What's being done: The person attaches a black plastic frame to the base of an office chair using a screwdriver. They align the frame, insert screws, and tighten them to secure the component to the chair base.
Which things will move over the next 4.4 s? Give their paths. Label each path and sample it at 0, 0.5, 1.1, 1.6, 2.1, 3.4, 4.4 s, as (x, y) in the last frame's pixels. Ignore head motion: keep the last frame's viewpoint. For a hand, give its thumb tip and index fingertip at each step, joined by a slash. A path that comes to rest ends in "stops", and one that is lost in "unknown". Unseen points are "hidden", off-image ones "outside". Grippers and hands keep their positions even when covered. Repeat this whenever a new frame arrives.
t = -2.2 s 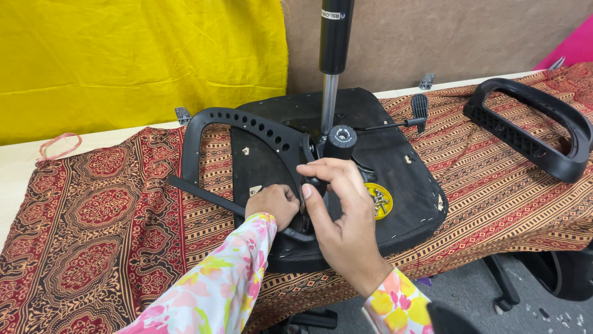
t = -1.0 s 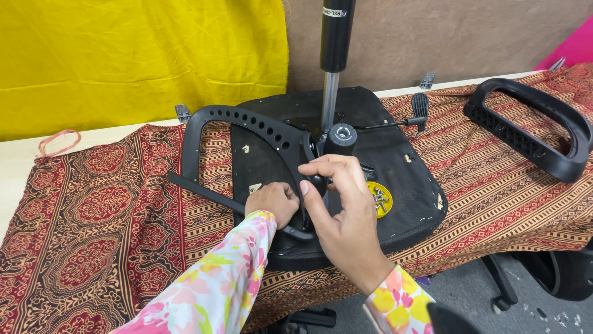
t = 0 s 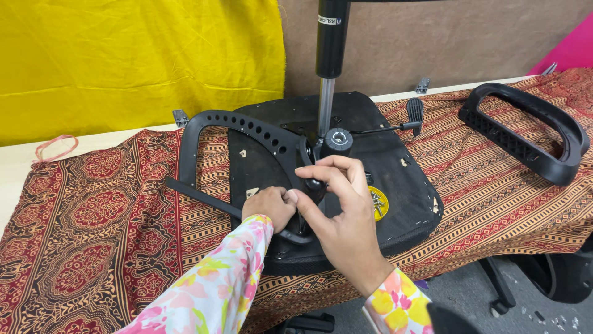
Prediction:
black-handled screwdriver: (313, 187) (310, 183) (314, 175) (313, 175) (321, 174) (310, 176) (311, 180)
right hand: (296, 196)/(302, 172) (297, 193)/(301, 165) (301, 184)/(303, 159) (305, 179)/(303, 157) (323, 174)/(313, 154) (305, 181)/(299, 160) (301, 182)/(301, 168)

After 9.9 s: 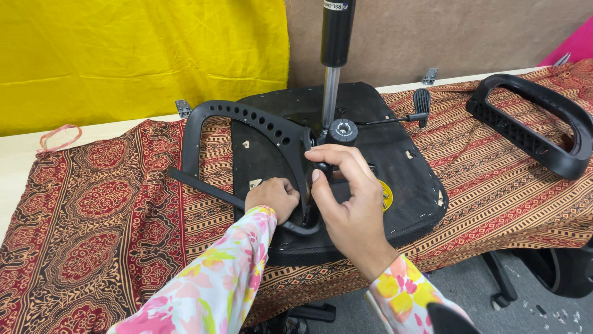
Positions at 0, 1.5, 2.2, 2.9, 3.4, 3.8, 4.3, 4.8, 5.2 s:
black-handled screwdriver: (322, 170) (321, 177) (317, 181) (318, 180) (321, 176) (326, 171) (320, 166) (315, 175) (323, 179)
right hand: (315, 173)/(311, 155) (304, 176)/(310, 162) (302, 181)/(308, 167) (302, 181)/(310, 166) (308, 182)/(312, 167) (325, 173)/(313, 157) (312, 175)/(317, 146) (303, 180)/(306, 160) (299, 192)/(314, 150)

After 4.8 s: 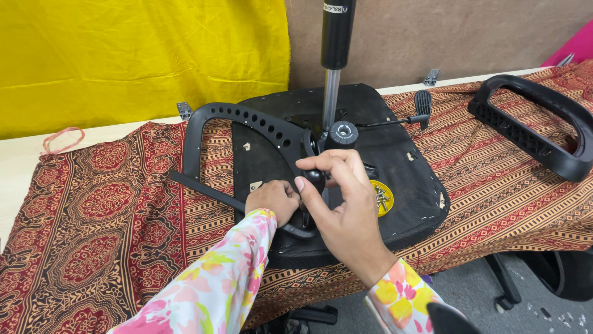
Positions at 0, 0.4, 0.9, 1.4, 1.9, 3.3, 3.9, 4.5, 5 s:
black plastic armrest frame with round holes: (291, 148) (292, 147) (293, 149) (295, 150) (294, 149) (294, 148) (293, 171) stops
black-handled screwdriver: (314, 179) (322, 183) (376, 174) (353, 195) (349, 198) (347, 188) (337, 154) (296, 138) (295, 135)
left hand: (297, 194)/(291, 200) (299, 193)/(291, 195) (305, 201)/(304, 205) (307, 225)/(294, 220) (305, 222)/(290, 220) (332, 170)/(304, 181) (318, 230)/(296, 239) (325, 192)/(294, 205) (330, 189)/(293, 181)
right hand: (302, 183)/(304, 164) (298, 195)/(312, 154) (379, 162)/(396, 161) (375, 183)/(371, 187) (368, 187)/(366, 190) (364, 182)/(370, 178) (332, 149)/(351, 126) (285, 140)/(292, 115) (286, 141)/(292, 116)

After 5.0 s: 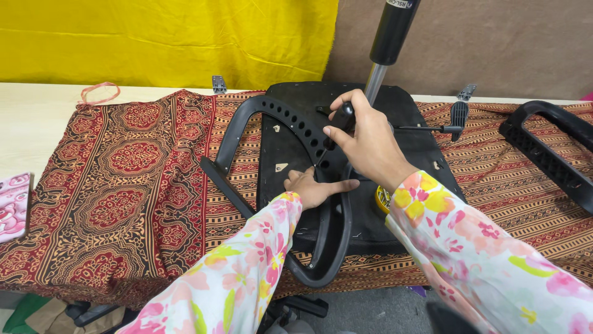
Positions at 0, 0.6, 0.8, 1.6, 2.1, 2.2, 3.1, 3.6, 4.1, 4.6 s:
black plastic armrest frame with round holes: (325, 162) (326, 164) (325, 164) (320, 162) (319, 168) (319, 169) (317, 176) (324, 164) stops
black-handled screwdriver: (338, 127) (338, 128) (337, 127) (321, 123) (317, 127) (316, 128) (303, 126) (339, 121) (333, 147) (330, 151)
left hand: (357, 186)/(317, 173) (356, 187)/(314, 169) (355, 188)/(320, 170) (354, 189)/(306, 170) (351, 191)/(306, 167) (351, 191)/(306, 167) (343, 188)/(321, 164) (352, 186)/(305, 165) (314, 172)/(312, 167) (312, 170)/(311, 169)
right hand: (329, 131)/(339, 108) (326, 133)/(337, 111) (325, 133)/(336, 110) (304, 135)/(318, 116) (299, 138)/(312, 120) (298, 138)/(312, 122) (297, 138)/(297, 104) (324, 135)/(339, 112) (343, 152)/(353, 163) (338, 159)/(352, 168)

